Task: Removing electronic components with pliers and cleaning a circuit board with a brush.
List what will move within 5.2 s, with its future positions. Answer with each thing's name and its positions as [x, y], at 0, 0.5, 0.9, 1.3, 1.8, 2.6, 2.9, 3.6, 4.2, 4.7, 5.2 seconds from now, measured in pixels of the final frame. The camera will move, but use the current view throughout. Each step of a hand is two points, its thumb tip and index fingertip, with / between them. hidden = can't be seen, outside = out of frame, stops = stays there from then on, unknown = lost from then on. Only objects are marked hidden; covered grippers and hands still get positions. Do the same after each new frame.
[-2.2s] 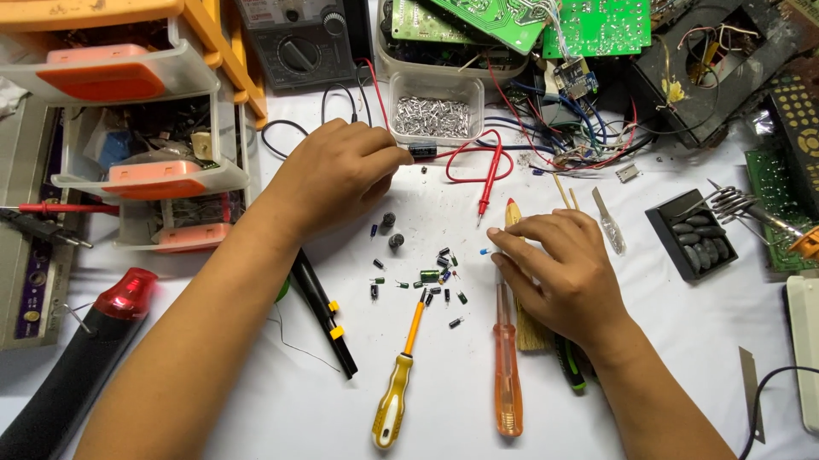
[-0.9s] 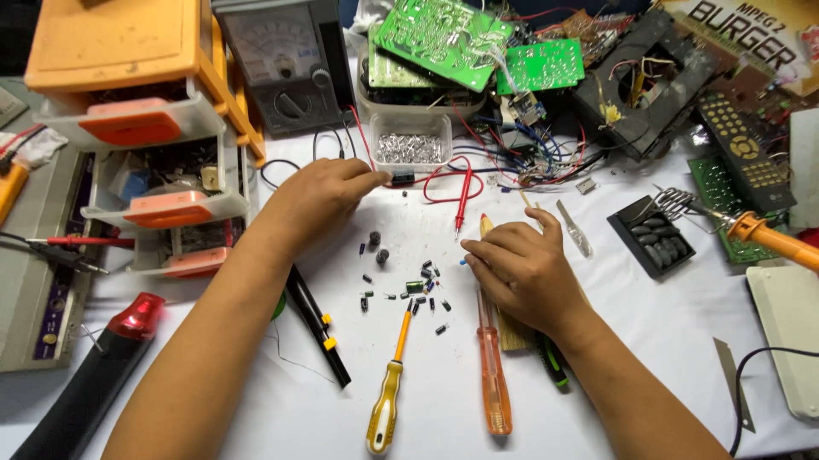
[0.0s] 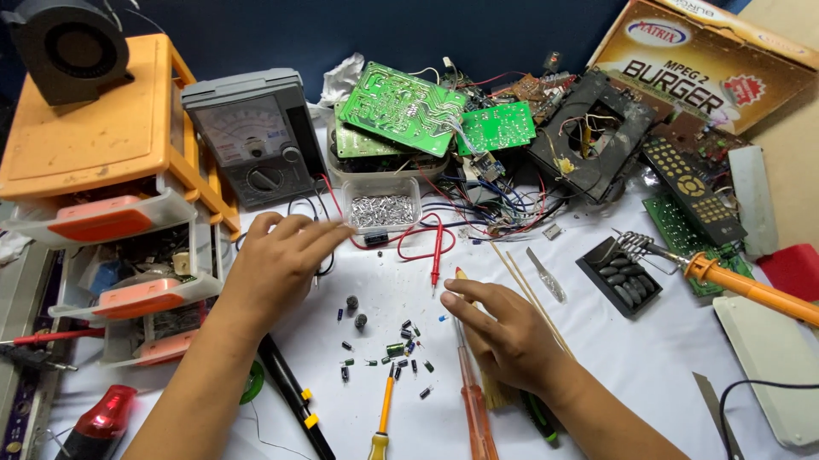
green circuit board with brown component side: [403, 109] [403, 109] [403, 109] [403, 109] [392, 107] outside [498, 74] [396, 241] [378, 232] [363, 235] [367, 236]
left hand: [307, 248]/[332, 248] [304, 247]/[335, 221] [323, 241]/[303, 248] [314, 247]/[325, 228] [314, 254]/[322, 242] [317, 257]/[325, 244] [317, 258]/[325, 244] [303, 226]/[311, 196] [350, 231]/[351, 202] [339, 232]/[339, 218] [341, 234]/[342, 220]
right hand: [475, 317]/[448, 299] [456, 318]/[438, 295] [448, 322]/[432, 299] [439, 289]/[451, 236] [385, 146]/[403, 53] outside [601, 83]/[446, 62] [401, 303]/[413, 219] [386, 301]/[399, 216] [399, 291]/[424, 219] [406, 286]/[429, 223]

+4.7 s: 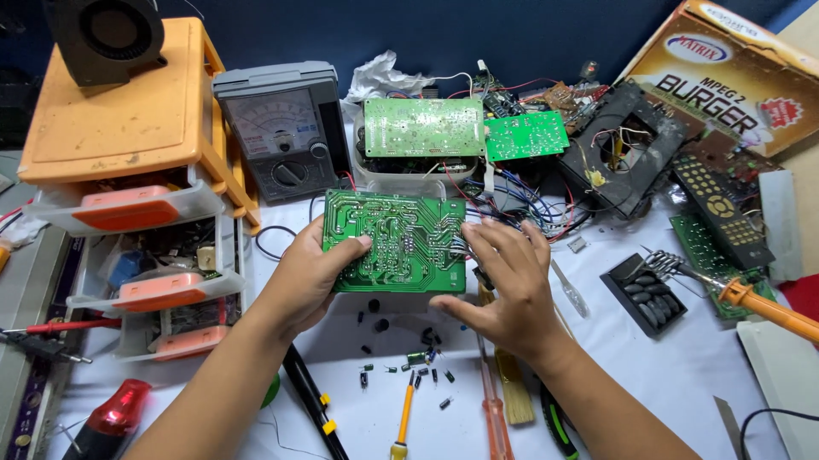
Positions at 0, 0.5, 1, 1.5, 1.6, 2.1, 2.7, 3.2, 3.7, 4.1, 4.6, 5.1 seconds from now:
green circuit board with brown component side: [394, 241] [398, 243] [401, 241] [401, 242] [401, 243] [401, 243] [401, 242] [401, 241] [403, 242] [403, 241] [435, 262] [428, 255]
left hand: [371, 238]/[370, 223] [374, 239]/[372, 224] [373, 244]/[372, 228] [380, 247]/[374, 226] [382, 247]/[376, 227] [377, 247]/[371, 227] [375, 247]/[370, 228] [375, 247]/[371, 228] [379, 250]/[373, 229] [382, 251]/[377, 228] [399, 267]/[424, 266] [400, 269]/[413, 267]
right hand: [428, 302]/[460, 229] [435, 297]/[465, 234] [440, 289]/[469, 230] [439, 291]/[470, 231] [439, 293]/[471, 231] [440, 292]/[470, 231] [439, 292]/[469, 230] [441, 290]/[469, 230] [442, 287]/[468, 233] [445, 286]/[469, 233] [461, 277]/[504, 229] [465, 279]/[499, 236]

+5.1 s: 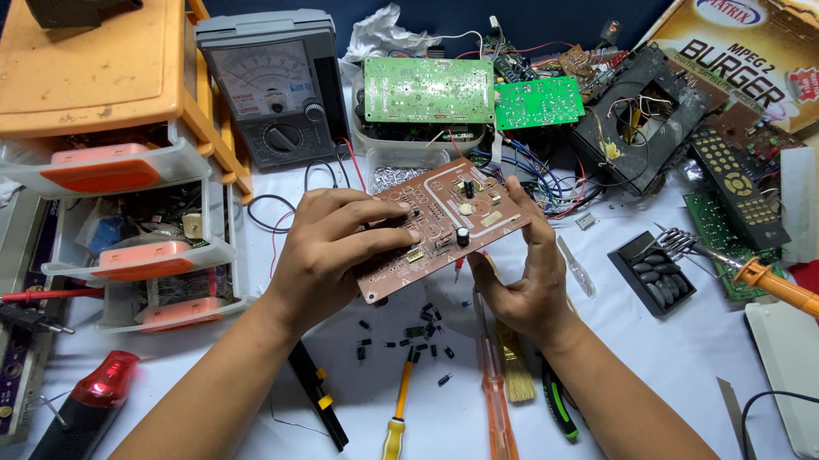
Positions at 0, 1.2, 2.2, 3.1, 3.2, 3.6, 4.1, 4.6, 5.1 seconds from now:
green circuit board with brown component side: [433, 229] [403, 219] [483, 181] [466, 195] [466, 194] [460, 167] [427, 142] [424, 154] [416, 158]
wooden paintbrush with red tip: [504, 332] [504, 332] [504, 332] [504, 332] [504, 332] [504, 332] [504, 332] [504, 332] [515, 314]
left hand: [402, 243]/[416, 241] [389, 226]/[367, 192] [338, 190]/[330, 165] [345, 216]/[345, 201] [342, 197]/[338, 190] [383, 143]/[418, 133] [362, 135]/[366, 94] [361, 155]/[367, 116] [355, 154]/[363, 118]
right hand: [471, 255]/[510, 210] [440, 268]/[475, 190] [533, 205]/[554, 175] [528, 203]/[540, 166] [529, 201]/[541, 166] [532, 170]/[542, 137] [518, 324]/[515, 282] [502, 333]/[502, 273] [505, 318]/[500, 297]

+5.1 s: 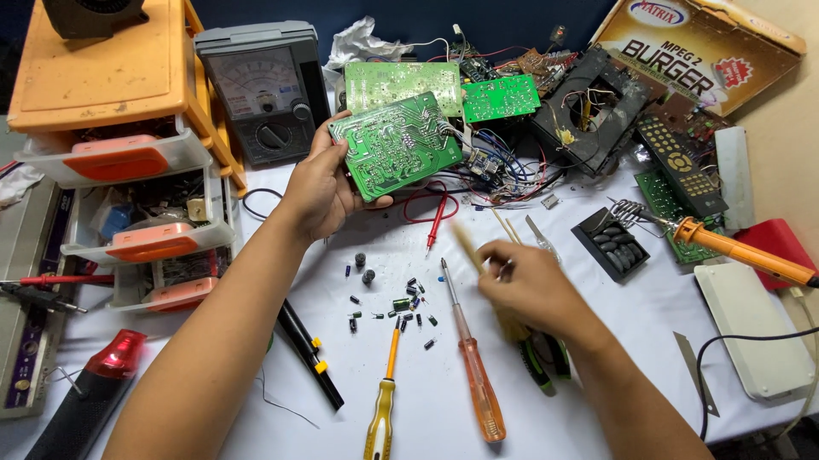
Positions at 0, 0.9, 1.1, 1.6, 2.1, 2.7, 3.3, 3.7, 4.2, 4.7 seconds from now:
green circuit board with brown component side: [395, 146] [390, 143] [387, 151] [386, 149] [386, 146] [383, 144] stops
wooden paintbrush with red tip: [490, 280] [412, 170] [444, 141] [456, 143] [451, 153] [444, 127] [424, 117] [426, 100] [389, 95] [429, 95]
right hand: [480, 280]/[476, 265] [374, 181]/[372, 162] [410, 146]/[411, 135] [431, 148]/[431, 137] [420, 158]/[417, 147] [406, 133]/[404, 122] [382, 121]/[377, 111] [387, 102]/[388, 92] [353, 101]/[351, 82] [388, 95]/[389, 79]

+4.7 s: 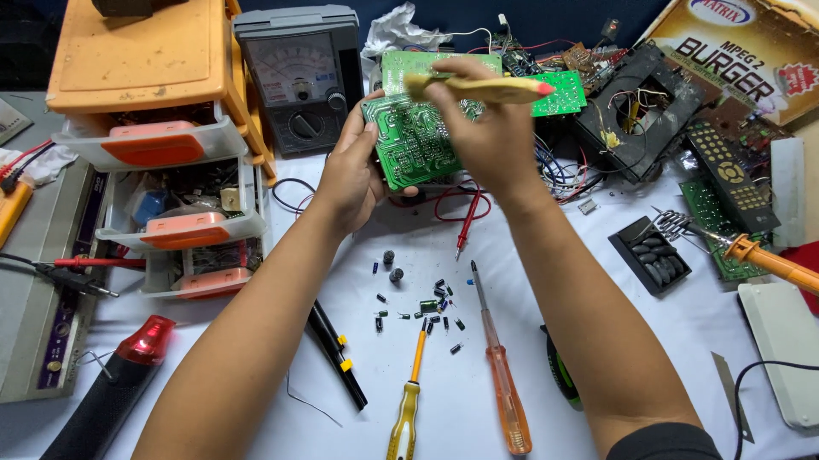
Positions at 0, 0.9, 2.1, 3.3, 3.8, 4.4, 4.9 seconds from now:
green circuit board with brown component side: [418, 137] [421, 133] [413, 129] [425, 121] [422, 124] [415, 129] [421, 127]
wooden paintbrush with red tip: [477, 89] [507, 88] [488, 125] [441, 174] [502, 165] [491, 135] [509, 98]
right hand: [434, 88]/[437, 71] [463, 88]/[466, 76] [454, 127]/[455, 114] [413, 171]/[406, 156] [473, 153]/[466, 141] [478, 136]/[473, 124] [471, 94]/[471, 79]

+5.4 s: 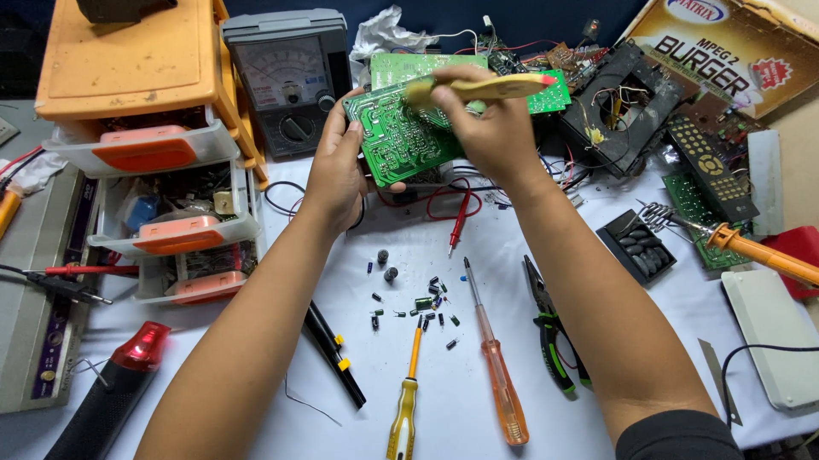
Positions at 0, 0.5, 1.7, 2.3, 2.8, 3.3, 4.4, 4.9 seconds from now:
wooden paintbrush with red tip: [479, 88] [447, 88] [439, 137] [451, 137] [488, 129] [527, 291] [518, 330] [518, 330]
left hand: [356, 121]/[364, 92] [354, 121]/[361, 93] [356, 125]/[356, 92] [353, 126]/[350, 94] [350, 123]/[348, 90] [350, 122]/[351, 89] [353, 121]/[364, 90] [356, 119]/[365, 86]
right hand: [446, 87]/[441, 71] [417, 94]/[410, 80] [393, 140]/[384, 127] [418, 144]/[417, 133] [454, 136]/[453, 129] [511, 273]/[505, 268] [533, 235]/[533, 219] [504, 260]/[506, 227]

